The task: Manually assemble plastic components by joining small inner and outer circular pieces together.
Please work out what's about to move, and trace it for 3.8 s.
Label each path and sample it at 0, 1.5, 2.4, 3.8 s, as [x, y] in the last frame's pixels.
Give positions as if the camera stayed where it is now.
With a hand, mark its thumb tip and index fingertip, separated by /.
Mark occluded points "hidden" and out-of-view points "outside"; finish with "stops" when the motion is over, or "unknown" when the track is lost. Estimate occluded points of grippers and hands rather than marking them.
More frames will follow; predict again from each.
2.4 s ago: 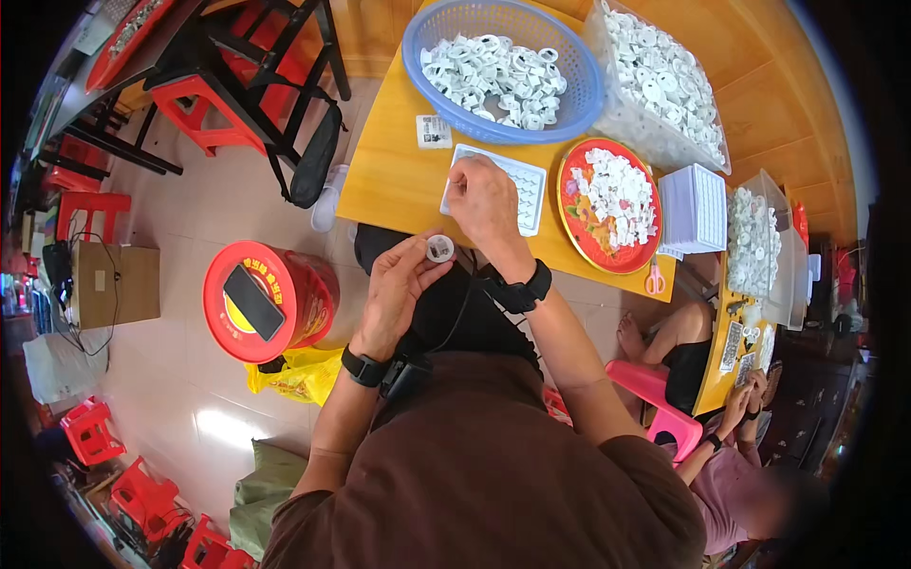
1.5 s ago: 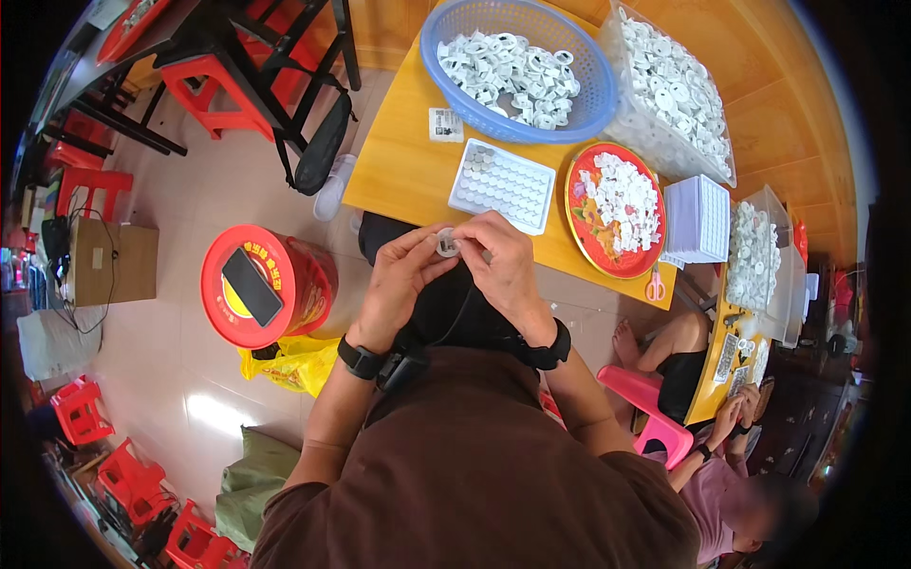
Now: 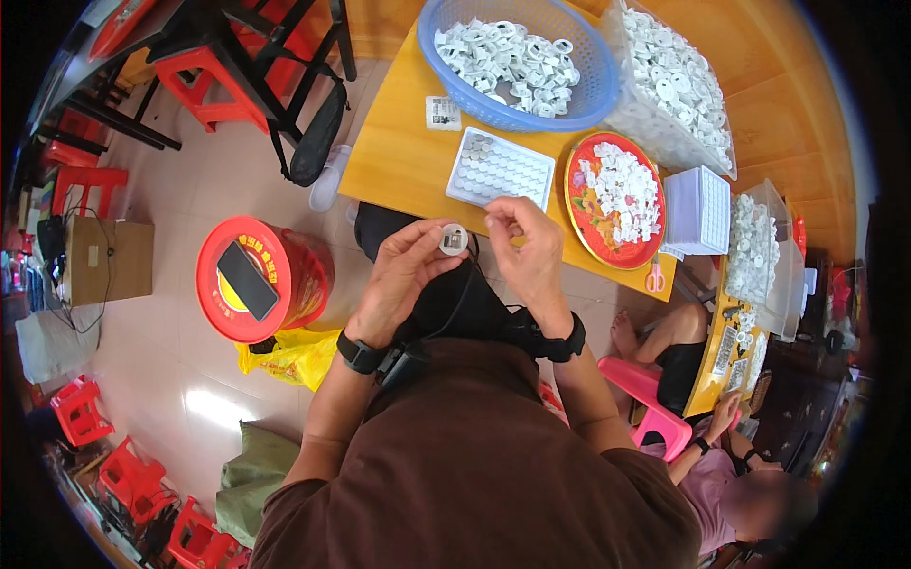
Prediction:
left hand: [434, 230]/[453, 223] [424, 226]/[442, 220] [435, 230]/[450, 224] [459, 235]/[471, 229]
right hand: [494, 219]/[495, 209] [479, 213]/[478, 206] [464, 239]/[464, 231] [470, 240]/[477, 238]

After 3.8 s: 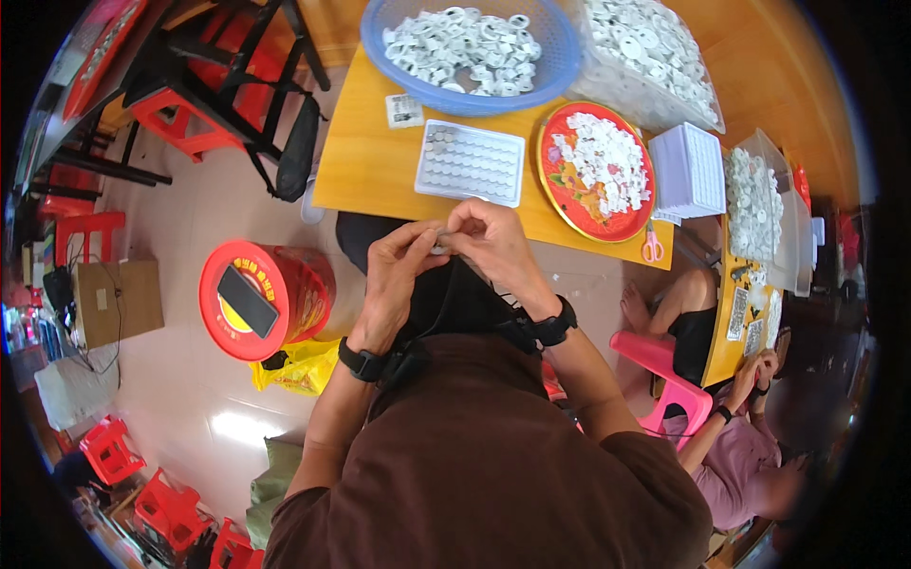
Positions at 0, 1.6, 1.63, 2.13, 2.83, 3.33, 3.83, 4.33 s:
white round plastic housing: [440, 245] hidden hidden [449, 248] [455, 253] [458, 257] [462, 254] [459, 247]
small white plastic cap: hidden [576, 184] [576, 184] [575, 184] [458, 256] [460, 259] [463, 255] [461, 247]
right hand: [444, 235]/[450, 232] [581, 190]/[579, 183] [581, 191]/[579, 184] [581, 194]/[581, 180] [472, 251]/[464, 241] [471, 252]/[464, 244] [478, 246]/[476, 239] [467, 249]/[469, 241]

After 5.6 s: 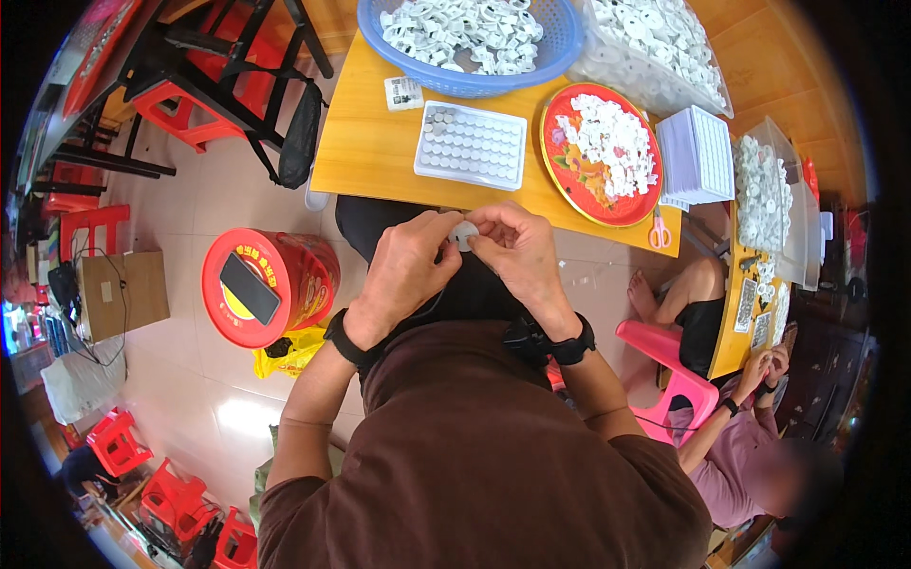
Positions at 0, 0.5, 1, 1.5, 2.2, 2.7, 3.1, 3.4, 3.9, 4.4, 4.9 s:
white round plastic housing: [464, 235] [467, 232] [458, 220] [438, 226] hidden hidden hidden hidden hidden hidden hidden
white round plastic housing: hidden hidden hidden hidden hidden hidden hidden [455, 74] [470, 59] [435, 173] [419, 211]
left hand: [449, 242]/[460, 216] [451, 244]/[462, 216] [452, 234]/[451, 209] [428, 234]/[429, 219] [466, 253]/[471, 240] [453, 256]/[457, 251] [447, 249]/[452, 249] [444, 249]/[451, 250] [441, 246]/[449, 248] [407, 180]/[423, 154] [397, 211]/[414, 194]
right hand: [470, 239]/[469, 221] [469, 239]/[468, 222] [466, 229]/[471, 214] [447, 233]/[453, 224] [805, 219]/[815, 218] [572, 140]/[569, 131] [486, 57]/[473, 45] [468, 81]/[455, 73] [474, 58]/[468, 53] [450, 164]/[443, 155] [453, 146]/[456, 138]

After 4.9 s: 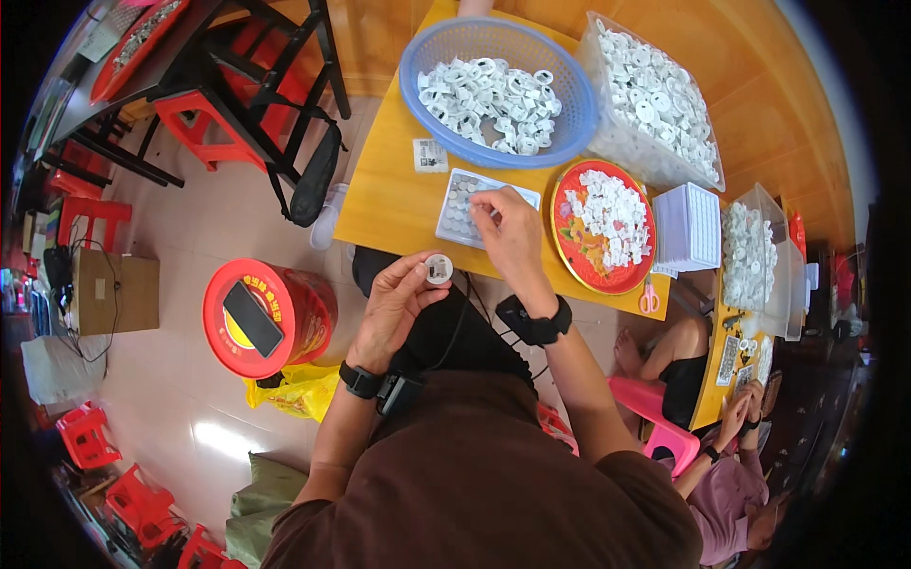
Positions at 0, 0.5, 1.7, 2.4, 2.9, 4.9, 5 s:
white round plastic housing: [438, 269] [431, 264] [435, 269] [429, 264] [437, 266] [465, 273] [461, 273]
left hand: [419, 268]/[434, 252] [410, 262]/[426, 248] [418, 266]/[432, 251] [408, 261]/[424, 249] [419, 263]/[433, 250] [447, 266]/[461, 257] [447, 266]/[461, 257]
right hand: [474, 211]/[477, 204] [465, 203]/[464, 199] [451, 270]/[450, 267] [460, 199]/[459, 195] [453, 263]/[452, 256] [469, 273]/[469, 267] [470, 272]/[469, 267]

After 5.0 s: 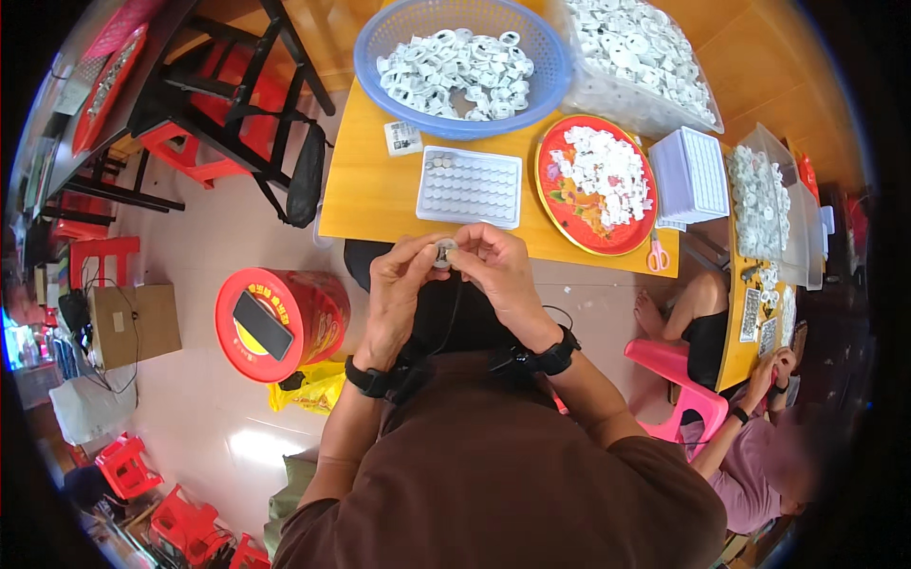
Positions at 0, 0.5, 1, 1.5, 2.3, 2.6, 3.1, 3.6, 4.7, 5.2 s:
white round plastic housing: [444, 253] [439, 251] [451, 243] [464, 248] [456, 255] [455, 252] [454, 248] [450, 248] [450, 253] [451, 260]
small white plastic cap: hidden hidden hidden hidden [541, 188] [523, 194] [488, 224] [469, 235] [473, 240] [453, 257]
left hand: [429, 249]/[443, 238] [423, 244]/[441, 234] [436, 240]/[451, 230] [450, 242]/[469, 234] [438, 249]/[455, 240] unknown
right hand: [452, 252]/[451, 246] [448, 245]/[446, 244] [486, 219]/[489, 207] [569, 185]/[558, 174] [545, 197]/[541, 176] [528, 199]/[523, 182] [494, 221]/[487, 208] [478, 232]/[470, 222] [482, 239]/[475, 227] [466, 257]/[461, 248]

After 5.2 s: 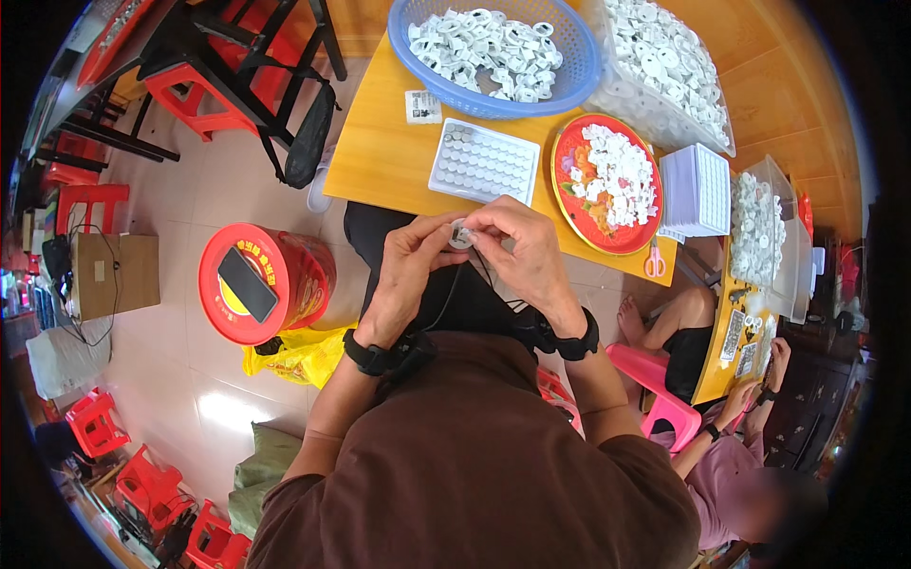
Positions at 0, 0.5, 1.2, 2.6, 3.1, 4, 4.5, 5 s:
white round plastic housing: [460, 235] [461, 242] [466, 241] [462, 241] [466, 246] [447, 229] [494, 237] hidden
left hand: [446, 227]/[464, 216] [449, 229]/[465, 216] [456, 234]/[465, 224] [454, 244]/[459, 228] [451, 255]/[463, 235] [434, 234]/[438, 221] [479, 238]/[487, 221] [468, 243]/[472, 228]
right hand: [476, 234]/[473, 223] [471, 241]/[466, 229] [469, 244]/[467, 229] [471, 242]/[470, 230] [471, 252]/[469, 236] [456, 238]/[462, 232] [503, 248]/[511, 241] [799, 263]/[804, 260]

